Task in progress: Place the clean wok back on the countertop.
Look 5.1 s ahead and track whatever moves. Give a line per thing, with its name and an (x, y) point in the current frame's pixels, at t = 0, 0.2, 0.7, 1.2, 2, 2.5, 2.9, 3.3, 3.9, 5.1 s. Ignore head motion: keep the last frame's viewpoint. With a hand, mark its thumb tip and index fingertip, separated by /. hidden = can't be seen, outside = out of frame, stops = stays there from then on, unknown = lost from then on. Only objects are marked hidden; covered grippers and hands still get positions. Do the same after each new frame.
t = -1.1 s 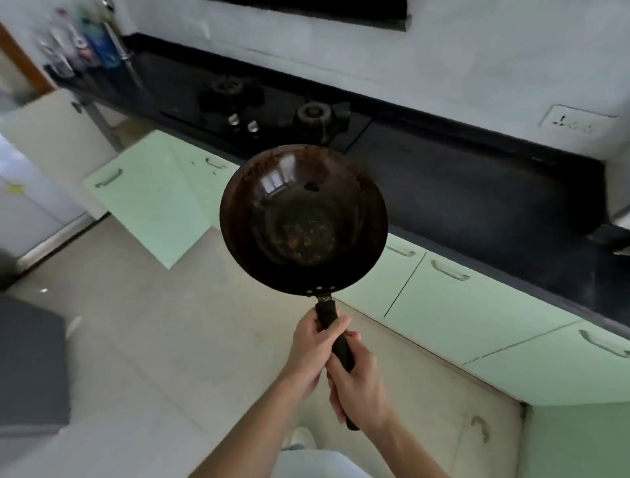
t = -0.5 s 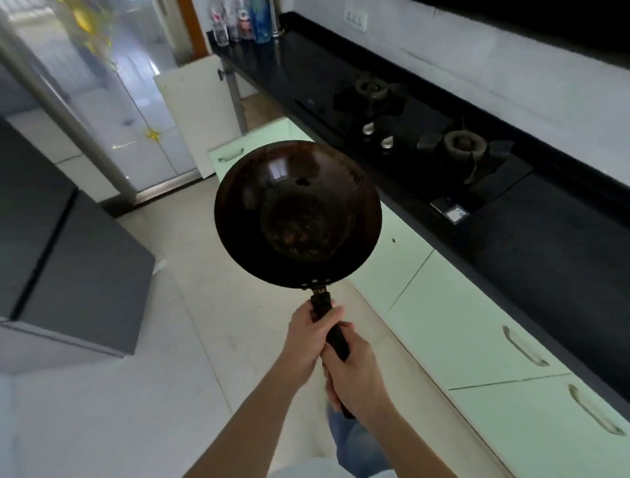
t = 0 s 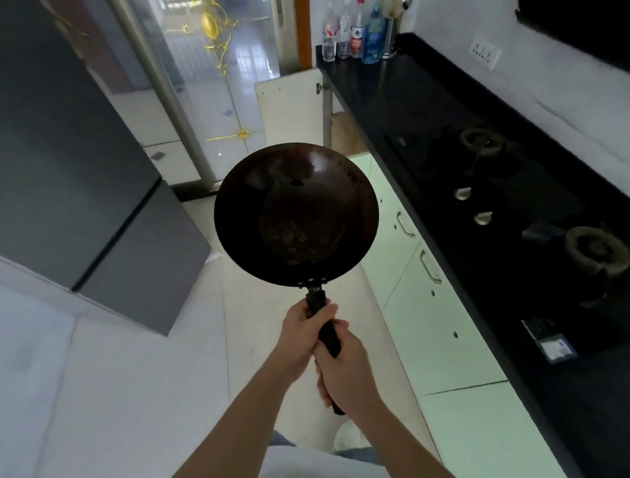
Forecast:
dark round wok with black handle: (296, 219) (271, 203) (210, 154) (178, 108) (228, 62) (290, 57) (339, 55) (368, 48) (389, 49) (392, 51)
left hand: (336, 309)/(334, 309) (316, 285)/(315, 285) (250, 214)/(251, 217) (208, 161)/(211, 166) (241, 103)/(242, 108) (285, 95)/(285, 99) (318, 89)/(318, 92) (342, 80)/(340, 81) (363, 78)/(359, 78) (367, 72)/(368, 78)
right hand: (318, 340)/(316, 341) (302, 315)/(299, 316) (240, 242)/(240, 242) (195, 177)/(192, 179) (228, 114)/(226, 112) (270, 104)/(272, 102) (301, 90)/(300, 89) (326, 78)/(325, 76) (348, 75)/(346, 75) (351, 80)/(354, 83)

